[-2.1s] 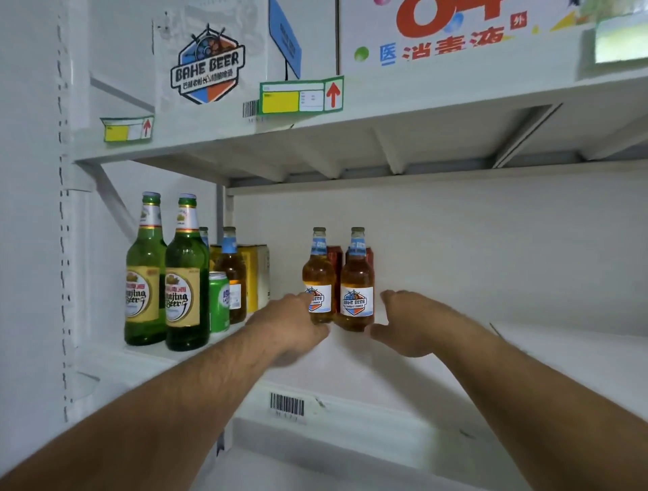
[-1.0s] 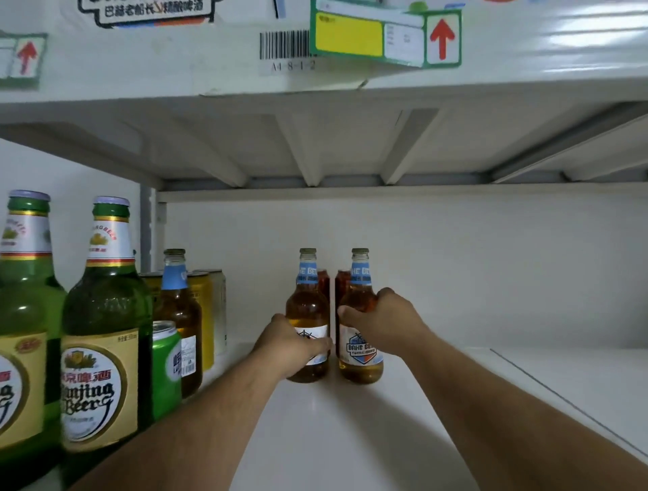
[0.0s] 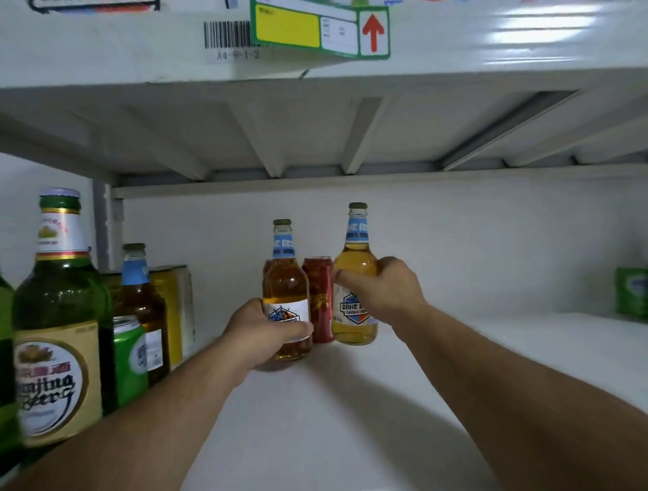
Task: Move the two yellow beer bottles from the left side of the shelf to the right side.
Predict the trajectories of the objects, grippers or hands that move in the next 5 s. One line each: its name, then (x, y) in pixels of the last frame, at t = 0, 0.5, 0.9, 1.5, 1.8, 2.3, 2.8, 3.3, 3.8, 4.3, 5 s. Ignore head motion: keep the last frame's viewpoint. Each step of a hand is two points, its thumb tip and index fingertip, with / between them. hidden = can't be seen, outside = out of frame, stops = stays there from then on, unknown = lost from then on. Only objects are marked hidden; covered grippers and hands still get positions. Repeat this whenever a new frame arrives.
yellow beer bottle with blue neck label: (286, 294) (370, 295) (463, 297) outside outside outside (634, 258) (592, 270) (590, 271) (594, 275) (598, 274)
yellow beer bottle with blue neck label: (355, 278) (461, 267) (593, 273) outside outside outside outside (597, 255) (576, 277) (578, 277) (567, 277)
left hand: (315, 331)/(293, 315) (403, 350)/(379, 323) (510, 359)/(470, 323) outside outside outside outside/(631, 276) (640, 300)/(597, 288) (637, 300)/(595, 287) (641, 305)/(599, 291) outside/(605, 291)
right hand: (334, 270)/(361, 270) (434, 255)/(475, 250) (557, 257)/(612, 254) outside outside outside outside (608, 247)/(610, 251) (581, 271)/(588, 273) (583, 272)/(579, 274) outside

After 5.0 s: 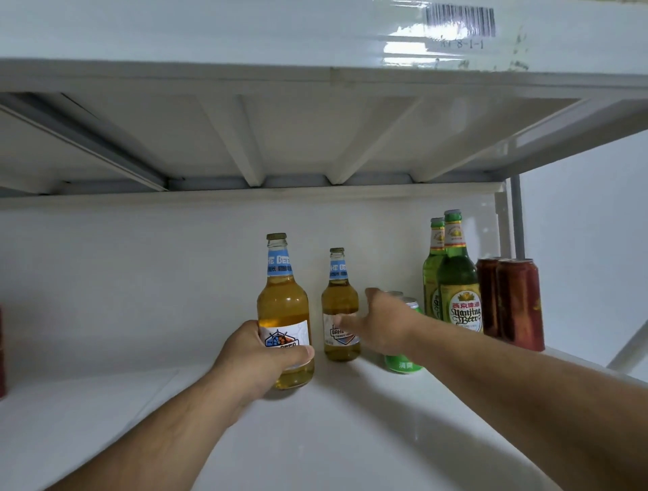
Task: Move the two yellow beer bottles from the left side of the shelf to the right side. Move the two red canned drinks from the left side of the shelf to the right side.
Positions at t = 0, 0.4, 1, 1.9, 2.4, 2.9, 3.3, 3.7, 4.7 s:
yellow beer bottle with blue neck label: (283, 316) (293, 315) (344, 316) (345, 318) (343, 313) stops
left hand: (314, 356)/(292, 336) (326, 356)/(301, 330) (380, 350)/(352, 327) (378, 354)/(356, 335) (337, 365)/(305, 317) (225, 416)/(197, 347) outside outside outside
right hand: (333, 314)/(353, 306) (377, 349)/(390, 340) (390, 352)/(394, 350) (384, 360)/(387, 352) (375, 363)/(400, 365) (288, 432)/(289, 369) outside outside outside

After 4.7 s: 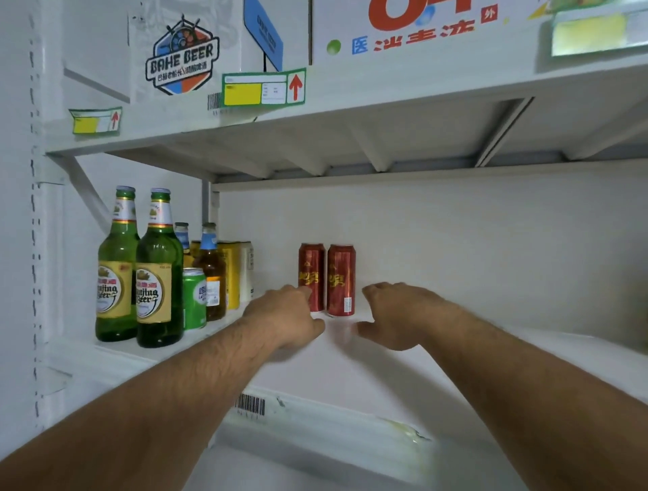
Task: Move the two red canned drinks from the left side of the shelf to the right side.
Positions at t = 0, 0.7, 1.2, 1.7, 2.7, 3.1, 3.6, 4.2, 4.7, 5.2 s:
tall red drink can: (311, 276) (311, 276) (311, 277) (309, 277) (353, 287) (462, 308) outside outside outside outside
tall red drink can: (341, 279) (341, 279) (341, 280) (343, 278) (417, 283) (589, 305) hidden hidden hidden outside
left hand: (325, 319)/(311, 288) (300, 297)/(294, 285) (327, 298)/(316, 288) (323, 293)/(310, 282) (376, 323)/(364, 298) (501, 358)/(480, 314) outside outside outside outside
right hand: (356, 323)/(361, 293) (326, 289)/(353, 277) (325, 261)/(336, 267) (326, 257)/(340, 262) (402, 242)/(434, 241) (555, 237)/(613, 232) outside unknown

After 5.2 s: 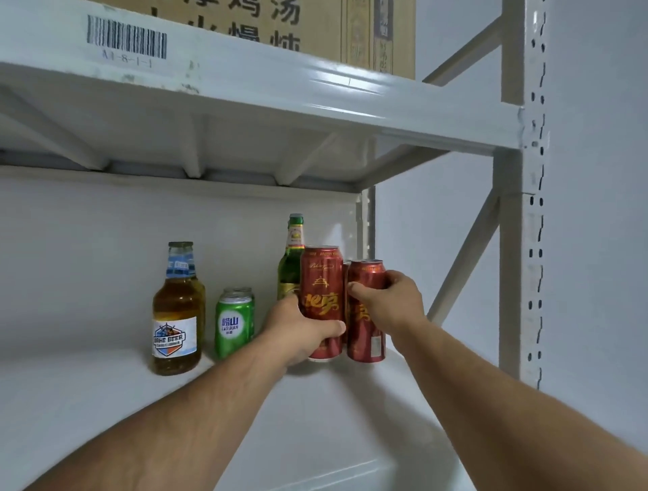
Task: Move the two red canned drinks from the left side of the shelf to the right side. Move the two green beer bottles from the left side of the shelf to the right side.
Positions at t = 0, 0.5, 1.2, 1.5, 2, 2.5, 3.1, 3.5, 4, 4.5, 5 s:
tall red drink can: (322, 303) (323, 312) (321, 320) (324, 319) (347, 314) (384, 324) (378, 322) stops
left hand: (348, 327)/(324, 301) (348, 336)/(326, 310) (347, 346)/(325, 319) (351, 345)/(324, 317) (377, 344)/(350, 314) (429, 351)/(384, 325) (396, 357)/(356, 326) (234, 394)/(220, 342) outside unknown
right hand: (348, 284)/(363, 277) (354, 302)/(362, 289) (364, 319)/(369, 294) (382, 292)/(394, 285) (406, 330)/(405, 314) (426, 348)/(423, 319) (414, 356)/(409, 326) (253, 394)/(268, 350) unknown

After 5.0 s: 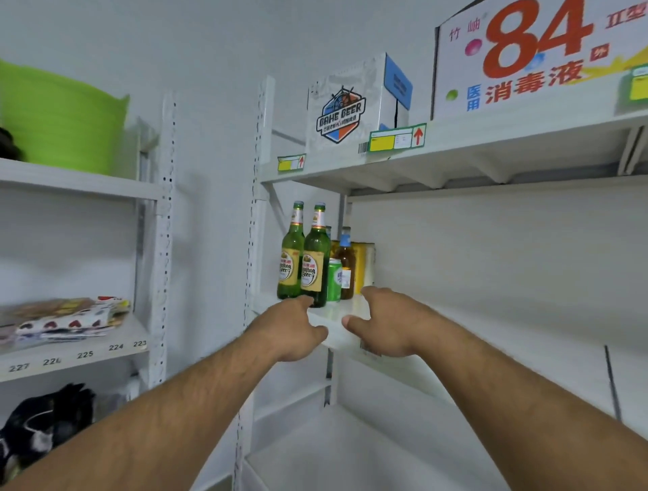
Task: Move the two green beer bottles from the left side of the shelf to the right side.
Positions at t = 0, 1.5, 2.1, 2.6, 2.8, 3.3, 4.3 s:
green Yanjing beer bottle: (292, 254) (283, 253) (288, 253) (287, 252) (289, 253) (313, 257) (644, 388)
green Yanjing beer bottle: (316, 259) (308, 257) (311, 257) (319, 250) (323, 246) (356, 255) outside
left hand: (326, 327)/(311, 294) (294, 274)/(288, 266) (296, 274)/(293, 266) (293, 275)/(293, 265) (295, 279)/(295, 268) (321, 292)/(320, 277) outside
right hand: (341, 314)/(357, 288) (299, 245)/(311, 250) (297, 247)/(307, 249) (304, 238)/(317, 240) (308, 234)/(320, 236) (336, 240)/(354, 241) outside

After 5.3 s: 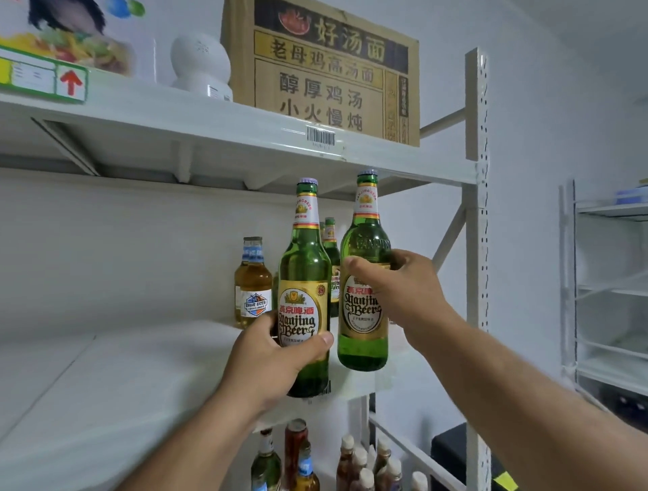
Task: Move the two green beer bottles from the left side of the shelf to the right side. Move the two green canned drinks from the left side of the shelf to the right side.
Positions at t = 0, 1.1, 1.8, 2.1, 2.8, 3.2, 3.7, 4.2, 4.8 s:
green Yanjing beer bottle: (305, 293) (323, 261) (322, 267) (332, 267) (363, 276) (361, 276) (361, 275) (361, 275) hidden
green Yanjing beer bottle: (364, 275) (345, 276) (347, 273) (345, 272) (345, 272) (345, 272) (345, 272) (345, 272) hidden
left hand: (330, 339)/(307, 317) (343, 282)/(320, 275) (341, 288)/(320, 281) (351, 290)/(329, 283) (381, 300)/(353, 292) (381, 297)/(350, 291) (376, 306)/(341, 289) (268, 338)/(231, 306) unknown
right hand: (347, 259)/(358, 260) (334, 267)/(341, 265) (337, 266)/(342, 263) (362, 268)/(363, 259) (385, 286)/(379, 280) (392, 292)/(393, 292) (397, 294)/(390, 271) (309, 332)/(292, 299) unknown

